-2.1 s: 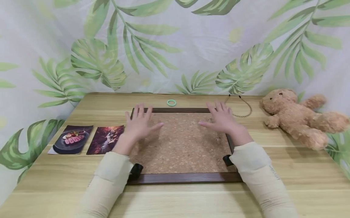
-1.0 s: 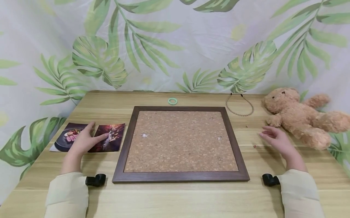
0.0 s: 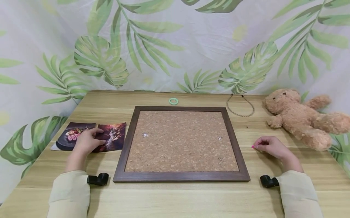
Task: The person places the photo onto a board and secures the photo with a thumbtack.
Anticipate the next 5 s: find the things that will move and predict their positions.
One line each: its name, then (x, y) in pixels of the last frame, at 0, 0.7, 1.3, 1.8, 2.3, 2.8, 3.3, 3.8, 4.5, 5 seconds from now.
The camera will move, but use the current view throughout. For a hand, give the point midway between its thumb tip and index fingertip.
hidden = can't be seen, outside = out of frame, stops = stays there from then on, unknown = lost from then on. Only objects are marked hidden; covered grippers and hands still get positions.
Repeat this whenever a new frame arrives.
red forest waterfall photo: (110, 137) (108, 135) (104, 125) (138, 111) (177, 111) (203, 120) (210, 127) stops
bright pink thumbtack: (253, 147) (252, 146) (254, 140) (248, 117) (234, 108) (228, 106) (224, 108) (216, 114) (213, 116) (210, 116)
left hand: (99, 135) (95, 131) (87, 120) (122, 108) (161, 108) (188, 116) (194, 123) (196, 124) (197, 124) (200, 126)
right hand: (247, 146) (244, 145) (247, 138) (240, 114) (225, 106) (219, 104) (216, 105) (208, 111) (205, 114) (203, 115)

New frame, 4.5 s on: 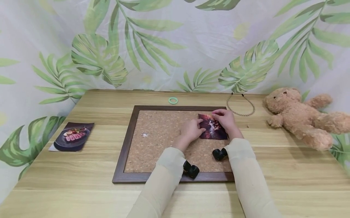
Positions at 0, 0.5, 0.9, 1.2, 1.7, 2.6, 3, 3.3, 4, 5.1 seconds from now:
right hand: (205, 114) (204, 115) (202, 116) (202, 116) (202, 117) (203, 116) (203, 117) (202, 117) (205, 109) (245, 112)

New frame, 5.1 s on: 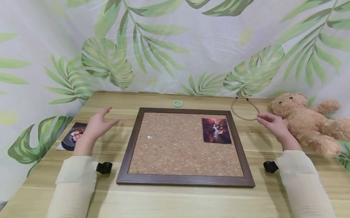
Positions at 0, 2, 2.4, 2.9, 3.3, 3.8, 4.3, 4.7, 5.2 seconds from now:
steak dish photo: (74, 137) hidden (115, 120) (140, 117) (154, 123) (156, 126) stops
pale pink thumbtack: (252, 130) (252, 130) (254, 129) (249, 114) (232, 111) (214, 114) (191, 116) (178, 120) (164, 123)
right hand: (250, 116) (244, 129) (246, 127) (240, 112) (225, 108) (206, 113) (184, 115) (170, 120) (157, 122)

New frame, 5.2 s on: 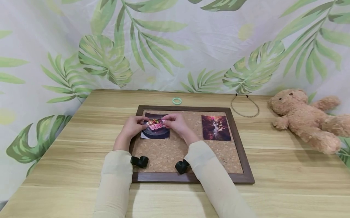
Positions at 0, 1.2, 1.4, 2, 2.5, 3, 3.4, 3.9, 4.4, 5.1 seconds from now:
pale pink thumbtack: (164, 121) (160, 125) (161, 123) (161, 116) (157, 114) (155, 114) stops
right hand: (157, 120) (154, 124) (154, 123) (154, 117) (150, 113) stops

